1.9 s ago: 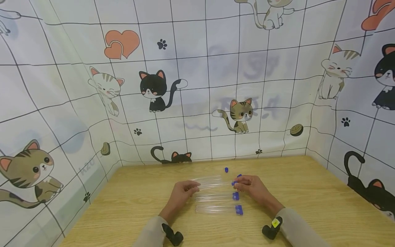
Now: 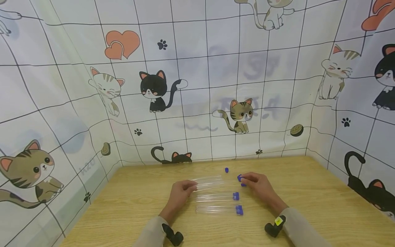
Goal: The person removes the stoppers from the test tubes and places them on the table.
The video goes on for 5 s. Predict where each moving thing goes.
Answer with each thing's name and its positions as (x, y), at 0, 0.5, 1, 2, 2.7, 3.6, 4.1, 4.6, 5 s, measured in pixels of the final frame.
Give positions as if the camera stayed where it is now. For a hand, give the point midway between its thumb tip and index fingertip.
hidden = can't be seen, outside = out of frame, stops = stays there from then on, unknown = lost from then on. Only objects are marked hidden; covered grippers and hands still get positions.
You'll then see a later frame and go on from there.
left hand: (199, 186) (198, 187) (195, 189) (194, 192) (194, 191) (199, 196) stops
right hand: (244, 179) (246, 181) (250, 187) (249, 187) (248, 186) (242, 190) (240, 193) stops

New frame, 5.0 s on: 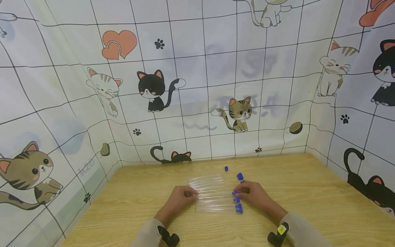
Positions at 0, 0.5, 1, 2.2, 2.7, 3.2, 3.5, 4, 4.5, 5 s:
blue stopper: (235, 193) (235, 190) (236, 188) stops

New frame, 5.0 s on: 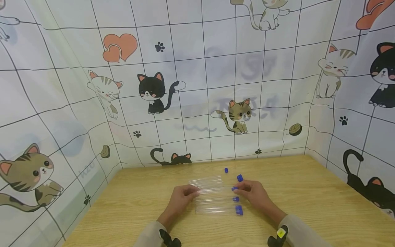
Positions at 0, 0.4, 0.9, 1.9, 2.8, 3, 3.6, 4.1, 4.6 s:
blue stopper: (235, 189) (233, 191) (235, 189) (235, 188) (245, 187) stops
right hand: (237, 190) (236, 194) (237, 191) (237, 188) (250, 185) (249, 186) (249, 188) stops

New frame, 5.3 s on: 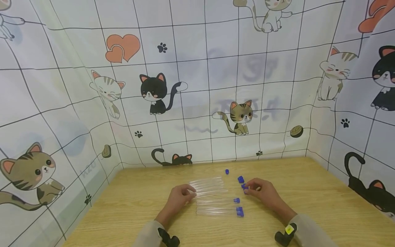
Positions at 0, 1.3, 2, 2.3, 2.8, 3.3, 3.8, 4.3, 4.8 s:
left hand: (198, 193) (202, 202) (203, 204) (202, 202) stops
right hand: (247, 190) (240, 199) (239, 201) (238, 200) (238, 196) stops

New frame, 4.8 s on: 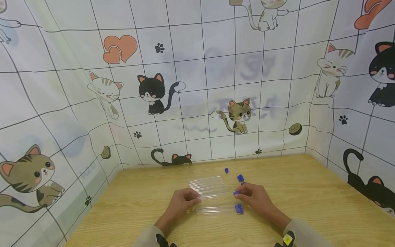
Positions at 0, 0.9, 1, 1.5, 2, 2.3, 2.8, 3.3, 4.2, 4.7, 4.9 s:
clear test tube: (217, 196) (216, 194) (216, 194) (216, 194) (216, 194) (216, 194) (216, 194) (215, 194) (207, 193) (209, 196) (210, 196)
blue stopper: (236, 193) (236, 192) (236, 191) (235, 192) (235, 193) (236, 192) (236, 191) (236, 191) (247, 190) stops
left hand: (203, 199) (202, 197) (202, 196) (200, 196) (200, 196) (201, 197) (202, 197) (201, 196) (193, 194) (195, 198) (195, 199)
right hand: (238, 195) (238, 194) (237, 193) (237, 194) (238, 195) (238, 193) (239, 192) (238, 192) (251, 186) (250, 191) (250, 192)

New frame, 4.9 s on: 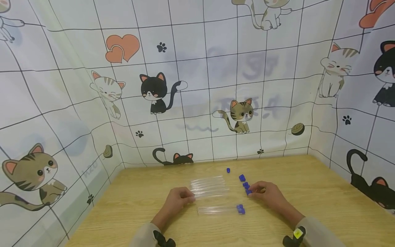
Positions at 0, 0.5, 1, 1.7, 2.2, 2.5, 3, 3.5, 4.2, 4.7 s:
left hand: (196, 198) (199, 201) (200, 200) (199, 198) (199, 198) (201, 202) (202, 205) stops
right hand: (252, 192) (252, 194) (252, 193) (248, 190) (245, 194) (244, 197) (242, 201) (242, 204) stops

